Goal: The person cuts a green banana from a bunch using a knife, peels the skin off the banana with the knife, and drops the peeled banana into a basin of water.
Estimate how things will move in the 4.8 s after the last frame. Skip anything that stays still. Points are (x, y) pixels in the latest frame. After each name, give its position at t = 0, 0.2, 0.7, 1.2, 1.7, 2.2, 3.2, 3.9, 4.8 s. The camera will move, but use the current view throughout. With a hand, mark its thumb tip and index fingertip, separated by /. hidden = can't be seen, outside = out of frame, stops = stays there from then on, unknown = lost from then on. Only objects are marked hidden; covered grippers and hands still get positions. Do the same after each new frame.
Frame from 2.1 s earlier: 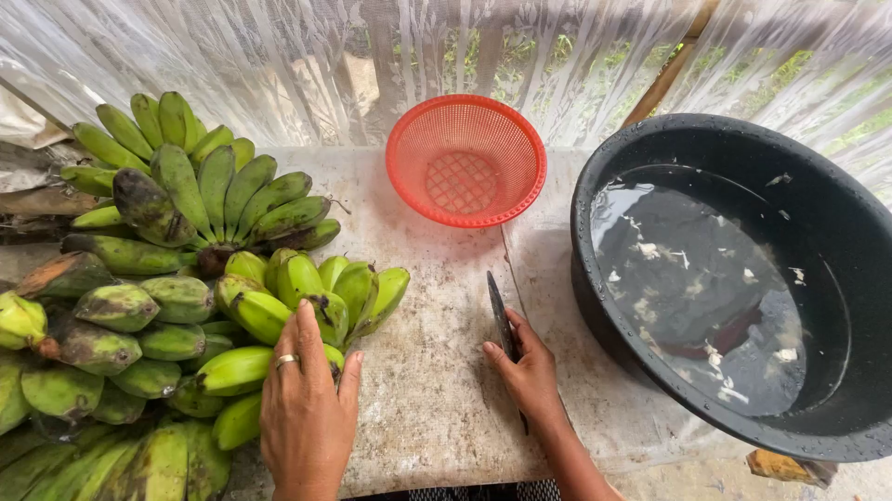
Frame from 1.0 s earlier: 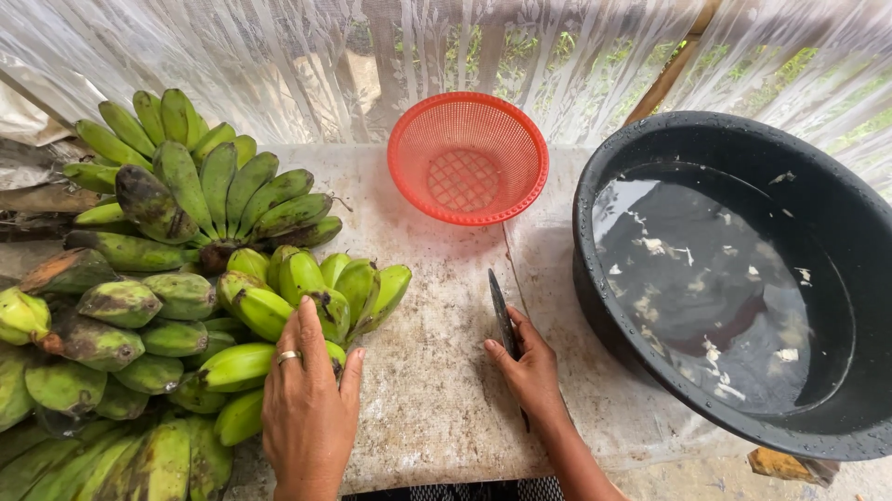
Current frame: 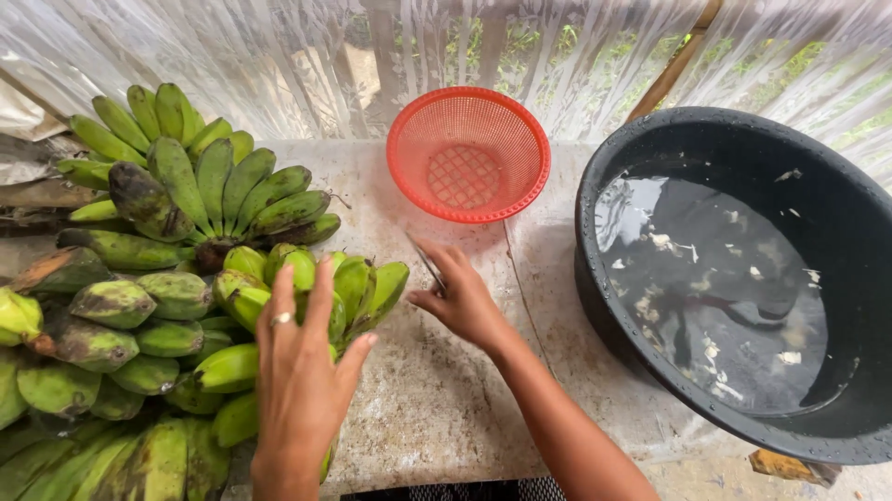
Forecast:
kitchen knife: (435, 273) (414, 262) (406, 223) (456, 300) (459, 433) (557, 395) (547, 372) (477, 339) (474, 340)
bunch of bright green bananas: (307, 328) (303, 329) (323, 339) (339, 356) (349, 363) (345, 360) (312, 313) stops
single green banana: (387, 287) (384, 282) (374, 258) (409, 312) (421, 373) (491, 341) (487, 313) (452, 315) (457, 313)
left hand: (370, 342)/(321, 256) (360, 334)/(341, 273) (307, 309)/(293, 277) (340, 312)/(326, 289) (337, 324)/(321, 301) (343, 328)/(316, 291) (441, 357)/(426, 339) (458, 341)/(446, 296) (432, 317)/(440, 291)
right hand: (412, 300)/(418, 242) (386, 294)/(376, 262) (375, 273)/(374, 236) (415, 330)/(426, 294) (428, 408)/(434, 384) (504, 384)/(522, 359) (498, 353)/(517, 333) (478, 361)/(477, 310) (468, 338)/(462, 307)

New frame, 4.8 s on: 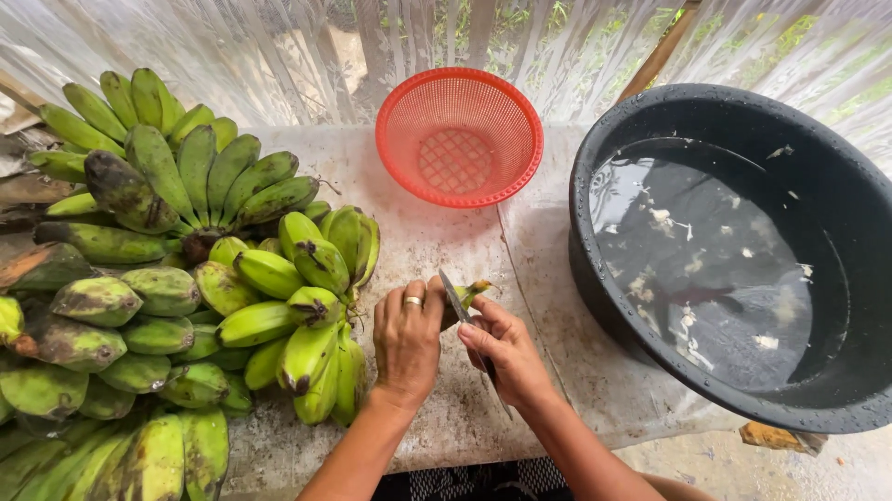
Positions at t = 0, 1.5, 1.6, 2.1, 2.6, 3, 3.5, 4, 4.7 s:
kitchen knife: (470, 331) (467, 323) (456, 335) (462, 328) (474, 323) (515, 310) (473, 333) (471, 338) (470, 329)
single green banana: (452, 305) (420, 304) (424, 302) (435, 303) (426, 312) (428, 314) (439, 299) (443, 302) (436, 303)
small banana tip piece: hidden hidden hidden hidden (467, 302) (490, 305) (518, 309) stops
left hand: (426, 309)/(434, 282) (399, 298)/(417, 293) (400, 299)/(421, 295) (413, 310)/(434, 296) (422, 316)/(431, 297) (416, 305)/(436, 295) (416, 278)/(442, 275) (424, 280)/(452, 279) (418, 286)/(448, 284)
right hand: (463, 330)/(456, 298) (457, 343)/(472, 267) (444, 357)/(457, 281) (451, 345)/(459, 286) (468, 318)/(453, 295) (505, 292)/(491, 262) (466, 358)/(461, 298) (465, 363)/(460, 303) (465, 351)/(457, 301)

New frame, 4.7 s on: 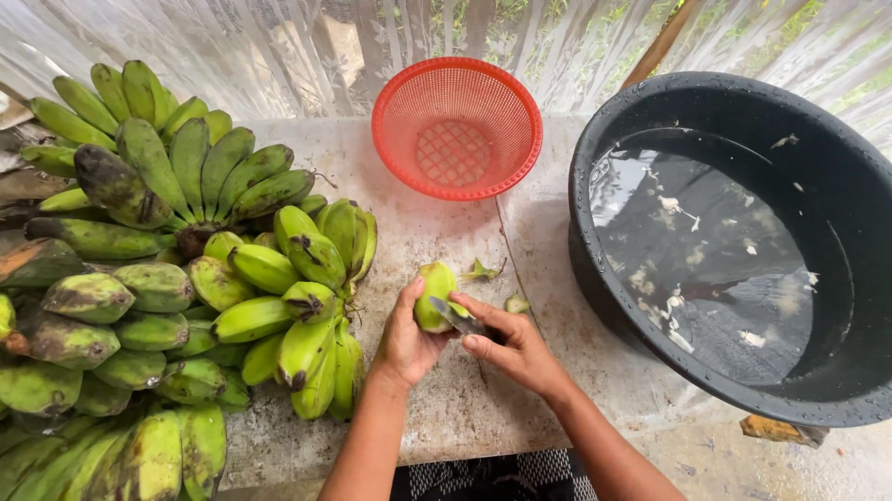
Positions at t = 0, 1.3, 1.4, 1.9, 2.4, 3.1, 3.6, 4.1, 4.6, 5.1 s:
kitchen knife: (468, 323) (463, 297) (461, 298) (480, 311) (488, 328) (504, 311) (459, 305) (459, 297) (491, 319) (461, 312)
single green banana: (435, 296) (437, 290) (436, 293) (441, 287) (442, 293) (425, 284) (425, 281) (429, 280) (428, 286) (420, 277)
left hand: (416, 280)/(447, 278) (426, 291)/(434, 261) (425, 291)/(433, 261) (460, 302)/(438, 262) (449, 306)/(441, 263) (408, 290)/(410, 254) (411, 282)/(417, 259) (421, 287)/(419, 259) (426, 299)/(413, 262) (397, 276)/(411, 256)
right hand: (463, 345)/(455, 295) (461, 314)/(449, 269) (462, 315)/(448, 274) (474, 292)/(461, 280) (470, 312)/(457, 276) (501, 284)/(502, 247) (455, 323)/(457, 267) (451, 313)/(453, 269) (489, 276)/(470, 295) (454, 336)/(463, 268)

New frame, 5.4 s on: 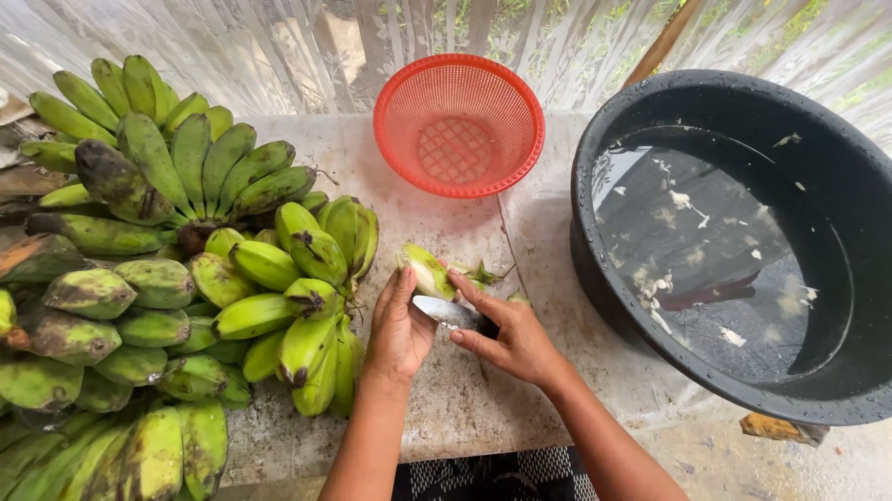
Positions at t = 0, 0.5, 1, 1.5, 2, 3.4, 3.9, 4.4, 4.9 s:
kitchen knife: (460, 316) (476, 322) (459, 302) (461, 299) (475, 315) (462, 297) (462, 297) (466, 332) (480, 313)
left hand: (404, 270)/(420, 257) (415, 278)/(422, 256) (443, 301)/(425, 256) (453, 297)/(428, 255) (460, 298)/(430, 259) (415, 273)/(425, 250) (420, 272)/(416, 246) (430, 284)/(410, 252) (404, 284)/(426, 261)
right hand: (449, 338)/(448, 271) (467, 319)/(460, 285) (455, 324)/(452, 262) (458, 320)/(456, 261) (460, 303)/(449, 262) (469, 321)/(465, 266) (453, 312)/(453, 270) (462, 296)/(448, 268) (487, 279)/(453, 267)

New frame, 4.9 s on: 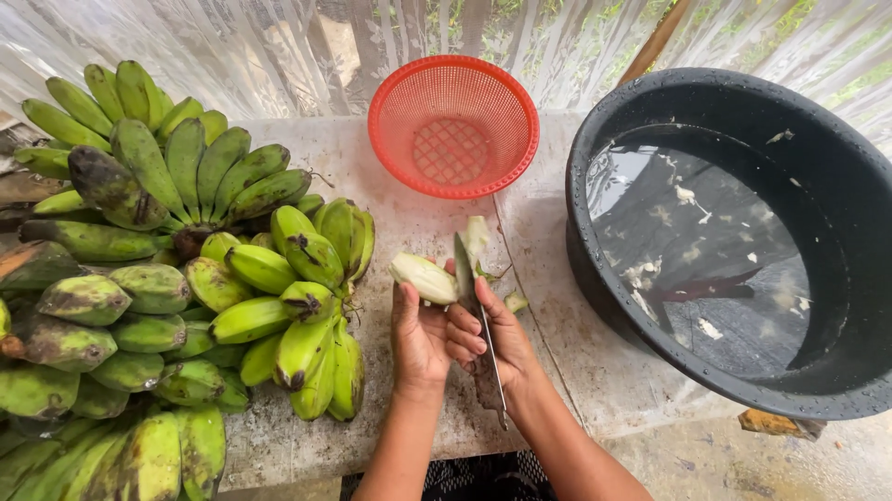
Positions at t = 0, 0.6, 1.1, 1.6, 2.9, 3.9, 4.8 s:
kitchen knife: (477, 313) (456, 306) (462, 303) (473, 304) (475, 311) (460, 306) (480, 318)
left hand: (400, 285)/(422, 262) (409, 278)/(413, 255) (411, 277)/(422, 256) (423, 288)/(418, 253) (457, 296)/(431, 251) (407, 267)/(413, 240) (420, 280)/(420, 246)
right hand: (483, 279)/(449, 267) (448, 329)/(453, 270) (462, 324)/(454, 279) (466, 304)/(459, 267) (467, 300)/(453, 264) (452, 332)/(452, 269) (484, 306)/(466, 283)

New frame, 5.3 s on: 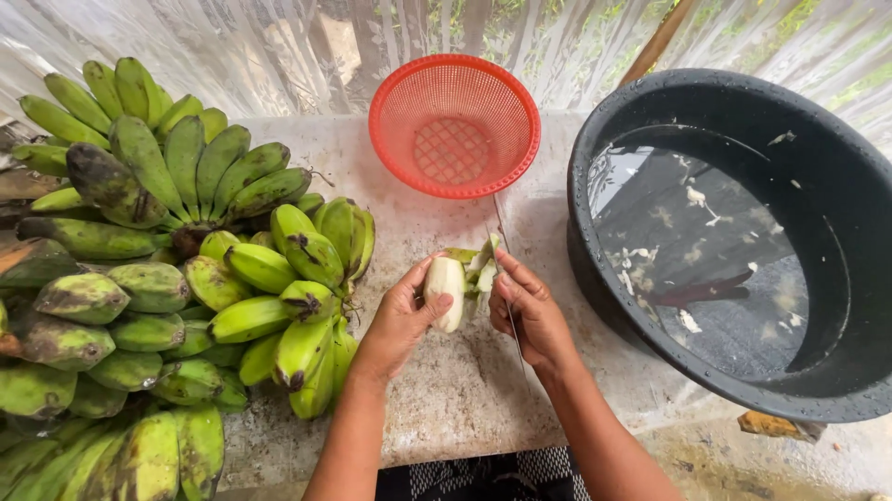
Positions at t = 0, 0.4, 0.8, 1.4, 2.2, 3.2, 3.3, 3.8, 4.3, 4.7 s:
kitchen knife: (509, 306) (476, 304) (470, 310) (469, 315) (483, 290) (469, 309) (471, 308) (491, 326) (507, 281) (459, 296)
single green banana: (445, 292) (427, 273) (431, 276) (436, 279) (431, 269) (432, 268) (432, 268) (438, 277) (450, 292) (438, 273)
left hand: (449, 294)/(445, 253) (440, 290)/(425, 245) (452, 297)/(436, 254) (454, 300)/(434, 257) (413, 267)/(416, 241) (415, 268)/(420, 246) (419, 269)/(420, 246) (426, 280)/(428, 251) (438, 296)/(439, 260) (438, 290)/(429, 251)
right hand: (504, 277)/(495, 248) (465, 312)/(462, 261) (462, 315)/(455, 260) (466, 302)/(454, 268) (476, 306)/(473, 277) (463, 336)/(462, 263) (465, 335)/(461, 271) (487, 315)/(472, 284) (505, 269)/(500, 242) (454, 318)/(457, 259)

